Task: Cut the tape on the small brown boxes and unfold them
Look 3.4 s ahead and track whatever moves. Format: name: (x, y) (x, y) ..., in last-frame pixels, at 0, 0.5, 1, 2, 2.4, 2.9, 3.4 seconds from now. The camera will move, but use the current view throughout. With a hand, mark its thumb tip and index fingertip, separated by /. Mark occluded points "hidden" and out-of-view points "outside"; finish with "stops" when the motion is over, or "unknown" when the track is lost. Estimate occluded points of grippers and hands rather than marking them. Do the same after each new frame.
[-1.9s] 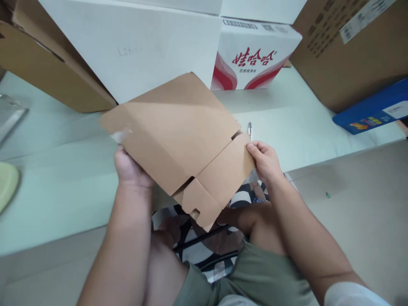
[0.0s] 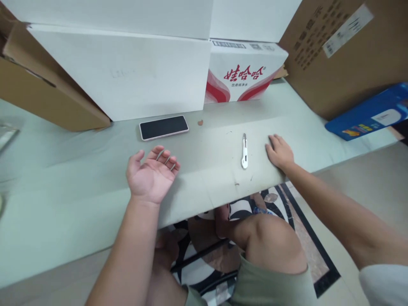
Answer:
small brown cardboard box: (50, 83) (50, 83) (50, 83) (173, 159) (212, 162) (219, 157) (219, 162)
left hand: (142, 150)/(156, 150) (113, 158)/(125, 158) (87, 174)/(83, 176) (14, 175)/(58, 167) (114, 170)/(131, 165) (170, 157)/(172, 161) (180, 164)/(175, 141)
right hand: (266, 143)/(268, 136) (267, 146)/(266, 138) (214, 116)/(217, 117) (192, 166)/(184, 174) (248, 188)/(227, 175) (256, 178)/(269, 151) (254, 173)/(265, 149)

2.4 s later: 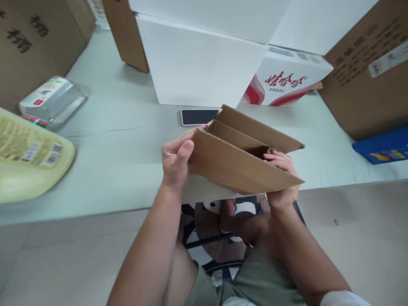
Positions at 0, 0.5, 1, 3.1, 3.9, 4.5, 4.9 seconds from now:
white utility knife: (270, 156) (270, 156) (270, 156) (270, 156) (270, 156) (270, 156) (310, 193)
small brown cardboard box: (245, 153) (250, 151) (247, 156) (243, 123) (247, 138) (244, 136) (251, 137)
left hand: (192, 137)/(197, 137) (224, 138)/(221, 143) (229, 146)/(233, 125) (222, 140)/(225, 150) (260, 165)/(262, 155) (258, 166)/(254, 153) (268, 173)/(268, 158)
right hand: (289, 177)/(264, 166) (292, 173)/(310, 151) (289, 168)/(303, 149) (272, 190)/(283, 162) (281, 166)/(280, 152) (273, 167)/(265, 160) (306, 197)/(300, 193)

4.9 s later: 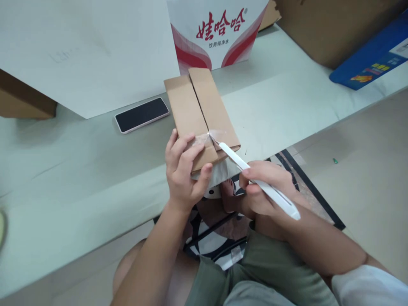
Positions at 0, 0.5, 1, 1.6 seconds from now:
white utility knife: (255, 177) (246, 171) (279, 150) (240, 125)
small brown cardboard box: (201, 119) (202, 119) (197, 118) (177, 118)
left hand: (209, 165)/(205, 146) (216, 165)/(211, 147) (206, 170)/(197, 145) (162, 170)/(152, 140)
right hand: (245, 188)/(240, 183) (230, 169)/(228, 167) (256, 173)/(252, 162) (227, 144)/(233, 121)

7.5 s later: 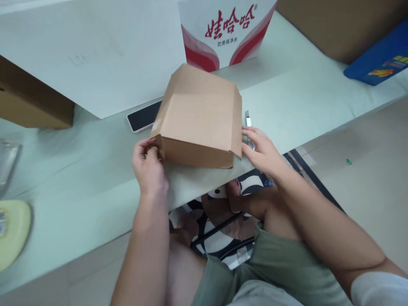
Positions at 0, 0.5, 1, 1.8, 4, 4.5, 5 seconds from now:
small brown cardboard box: (199, 117) (206, 118) (208, 120) (205, 120) (200, 115) (326, 111) outside
left hand: (154, 146)/(151, 139) (164, 144)/(164, 133) (174, 143)/(169, 144) (185, 148)/(166, 158) (98, 150)/(125, 143) (108, 143)/(121, 148) (139, 136)/(141, 145)
right hand: (238, 143)/(233, 133) (229, 150)/(240, 118) (230, 152)/(242, 120) (256, 130)/(249, 124) (262, 130)/(258, 124) (369, 138)/(372, 135) (347, 17)/(354, 1)

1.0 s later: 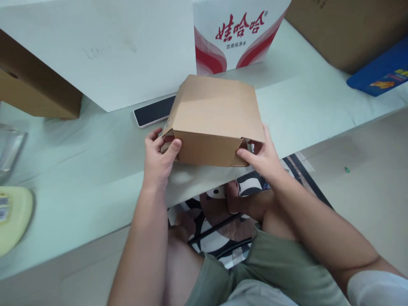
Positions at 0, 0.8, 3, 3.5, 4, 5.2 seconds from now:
small brown cardboard box: (215, 119) (212, 119) (208, 113) (329, 117) outside hidden
left hand: (181, 139)/(175, 140) (191, 144)/(171, 153) (108, 141)/(133, 136) (117, 135)/(129, 140) (147, 130)/(148, 139) (109, 159)/(96, 160)
right hand: (234, 151)/(248, 121) (261, 131)/(254, 125) (267, 131)/(262, 126) (369, 145)/(372, 142) (354, 28)/(360, 14) (183, 129)/(182, 124)

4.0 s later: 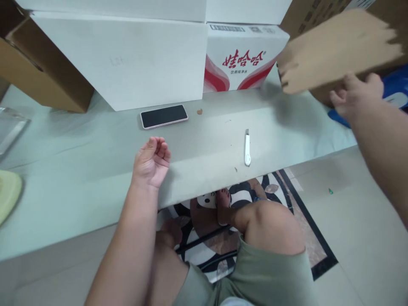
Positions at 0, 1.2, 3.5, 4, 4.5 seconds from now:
small brown cardboard box: (45, 68) (45, 68) (182, 151) (217, 166) (210, 156)
left hand: (154, 133)/(155, 140) (117, 154)/(105, 154) (161, 203)/(146, 200) (214, 252)/(206, 219) (192, 193)/(180, 170)
right hand: (331, 75)/(336, 65) (187, 136)/(186, 131) (244, 172)/(227, 156) (289, 178)/(268, 180) (271, 160)/(271, 143)

